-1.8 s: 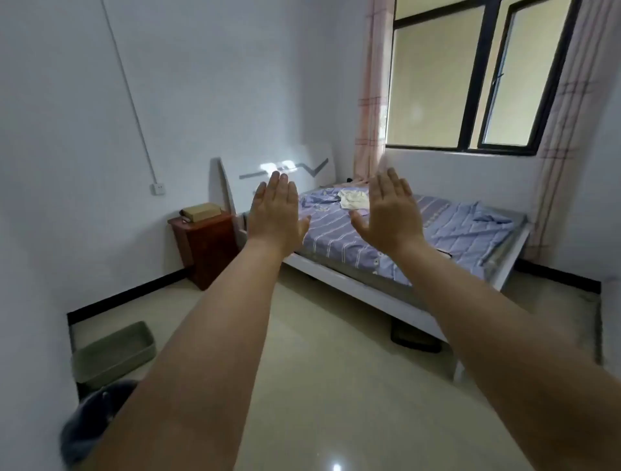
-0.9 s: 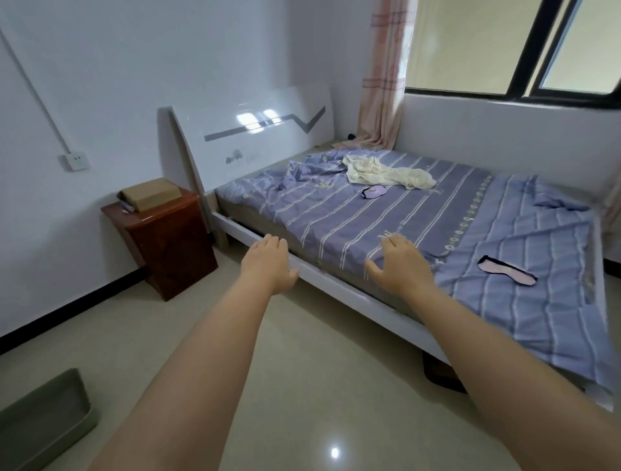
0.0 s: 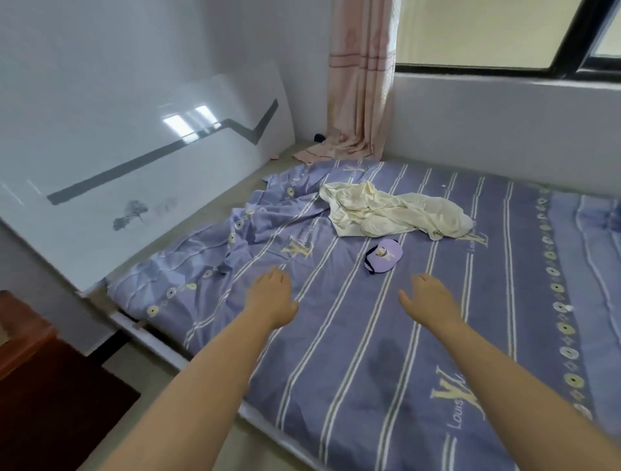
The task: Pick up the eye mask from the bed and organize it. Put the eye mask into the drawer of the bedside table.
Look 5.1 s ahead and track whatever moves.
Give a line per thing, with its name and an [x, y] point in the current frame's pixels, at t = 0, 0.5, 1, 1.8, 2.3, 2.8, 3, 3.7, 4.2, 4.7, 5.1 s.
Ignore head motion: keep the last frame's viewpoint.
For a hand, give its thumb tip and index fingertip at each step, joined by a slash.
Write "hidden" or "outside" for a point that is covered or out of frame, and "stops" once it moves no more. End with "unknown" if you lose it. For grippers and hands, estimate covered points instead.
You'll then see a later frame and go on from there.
purple eye mask: [384, 255] [384, 255] [379, 251] [371, 319] [357, 236] [342, 162] [331, 175] [331, 169] [285, 196] [72, 320] outside
left hand: [298, 296]/[284, 277] [332, 289]/[324, 272] [335, 305]/[327, 286] [350, 321]/[350, 322] [350, 225]/[354, 234] [333, 146]/[338, 141] [320, 152]/[318, 159] [318, 164]/[322, 156] [276, 205]/[276, 192] [68, 350]/[70, 349] outside
right hand: [402, 289]/[414, 286] [377, 279]/[382, 281] [375, 267]/[375, 269] [390, 328]/[400, 323] [372, 228]/[375, 233] [383, 144]/[385, 145] [377, 144]/[371, 140] [370, 175]/[361, 182] [297, 203]/[301, 208] [92, 314]/[97, 316] [3, 381]/[5, 383]

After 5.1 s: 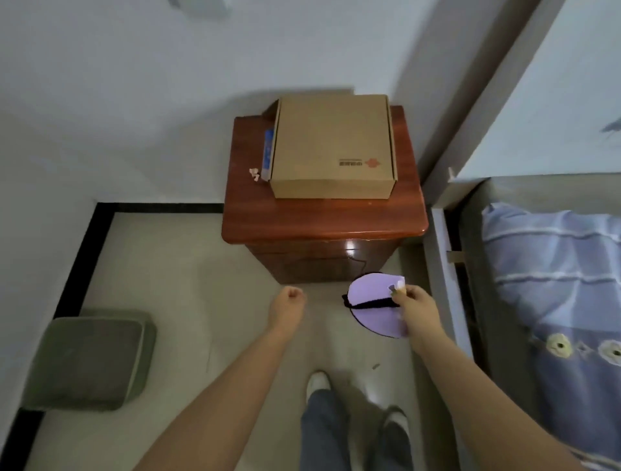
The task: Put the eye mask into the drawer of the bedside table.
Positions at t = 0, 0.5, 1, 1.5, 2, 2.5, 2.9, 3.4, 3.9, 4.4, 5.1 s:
purple eye mask: [376, 304] [340, 300] [344, 281] [340, 286] [336, 299] [313, 269] [330, 279] [311, 275] [293, 261] [313, 267] [316, 264]
left hand: [301, 297]/[309, 302] [325, 293]/[327, 289] [324, 284]/[326, 285] [323, 282]/[328, 280] [317, 296]/[317, 295] [307, 287]/[305, 274] [322, 295]/[320, 283] [307, 290]/[301, 277] [294, 277]/[288, 265] [314, 282]/[309, 269] [311, 284]/[306, 262]
right hand: [389, 287]/[387, 291] [363, 312]/[365, 315] [373, 271]/[370, 248] [358, 263]/[351, 269] [349, 301]/[354, 268] [382, 284]/[382, 276] [380, 274]/[379, 258] [356, 290]/[348, 292] [360, 288]/[356, 283] [335, 302]/[337, 290] [370, 300]/[373, 282]

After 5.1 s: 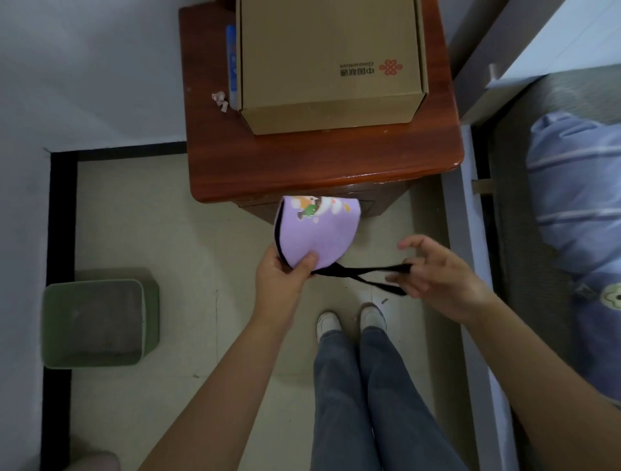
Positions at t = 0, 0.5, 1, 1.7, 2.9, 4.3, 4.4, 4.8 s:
purple eye mask: [316, 230] [342, 251] [339, 255] [287, 236] [287, 266] [273, 215] [279, 214] [264, 214]
wooden bedside table drawer: [325, 191] [325, 191] [325, 191] [327, 193] [333, 232] stops
left hand: [313, 253]/[302, 228] [325, 269]/[326, 247] [318, 267]/[320, 265] [277, 254]/[279, 244] [269, 272]/[272, 268] [286, 238]/[280, 231] [295, 234]/[273, 215] [287, 224]/[287, 228]
right hand: [392, 275]/[395, 250] [381, 234]/[377, 211] [359, 252]/[351, 252] [403, 189]/[423, 168] [374, 234]/[376, 227] [350, 252]/[348, 242] stops

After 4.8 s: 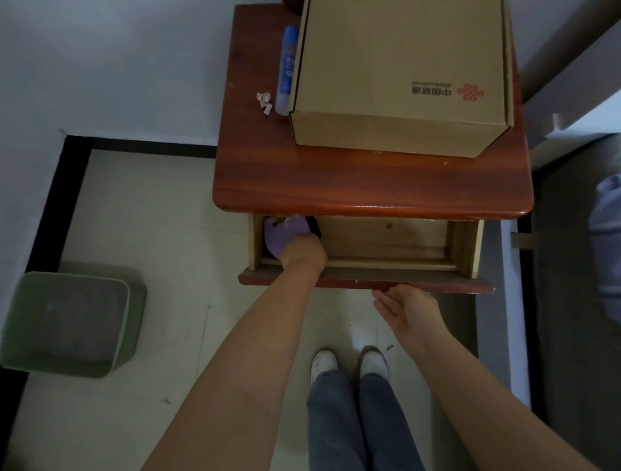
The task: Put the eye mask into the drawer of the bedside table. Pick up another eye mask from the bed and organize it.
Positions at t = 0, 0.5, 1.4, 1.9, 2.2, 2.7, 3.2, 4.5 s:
left hand: [311, 249]/[308, 253] [364, 303]/[366, 271] unknown
right hand: [385, 293]/[379, 283] [420, 310]/[428, 287] unknown

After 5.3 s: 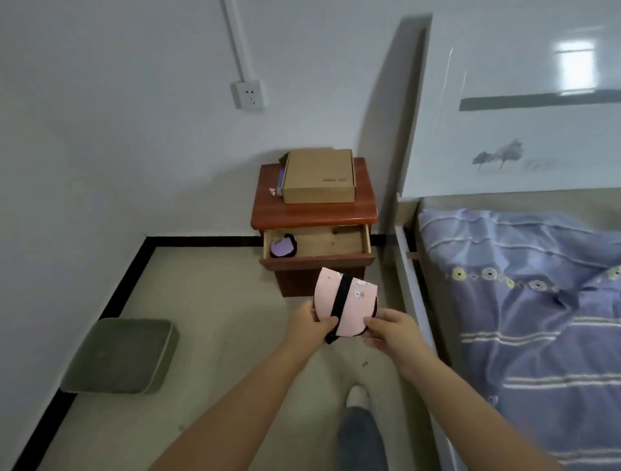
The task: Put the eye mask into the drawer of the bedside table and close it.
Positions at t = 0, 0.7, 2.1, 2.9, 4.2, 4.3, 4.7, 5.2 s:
pink eye mask: [345, 304] [322, 246] [328, 239] [302, 244] [324, 233] [319, 231] [326, 241] [321, 238]
left hand: [333, 321]/[326, 305] [308, 244]/[304, 241] [268, 275]/[276, 265] [286, 257]/[282, 252] [317, 237]/[319, 230] [312, 236]/[315, 229] [321, 248]/[327, 236] [317, 239]/[329, 232]
right hand: [363, 320]/[360, 315] [332, 250]/[331, 250] [324, 256]/[329, 253] [314, 247]/[316, 251] [346, 243]/[341, 238] [351, 238]/[346, 232] [344, 241]/[338, 236] [347, 248]/[342, 247]

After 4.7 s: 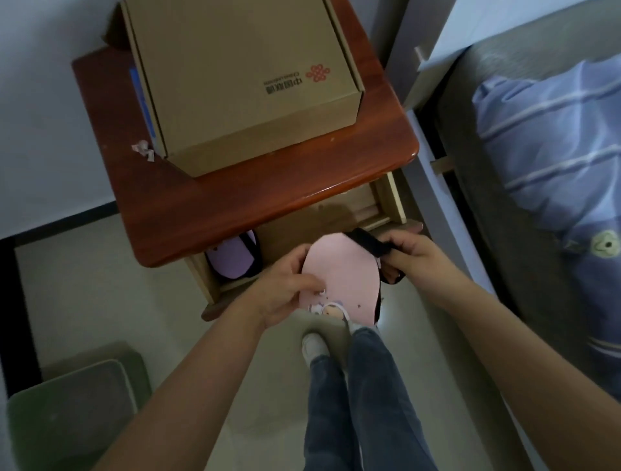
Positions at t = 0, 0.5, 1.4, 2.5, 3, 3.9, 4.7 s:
pink eye mask: [341, 279] [331, 282] [326, 258] [311, 240] [313, 243] [293, 228] hidden
wooden bedside table drawer: [309, 256] [309, 256] [309, 256] [309, 256] [309, 256] [310, 256] [267, 225]
left hand: [329, 287]/[333, 255] [317, 278]/[337, 250] [319, 266]/[324, 271] [285, 241]/[287, 237] [303, 255]/[304, 246] [242, 329]/[248, 311] [214, 251]/[198, 214]
right hand: [374, 253]/[365, 257] [393, 277]/[394, 297] [393, 229]/[388, 219] [332, 267]/[324, 263] [320, 229]/[324, 223] [322, 282]/[327, 257] [321, 211]/[314, 184]

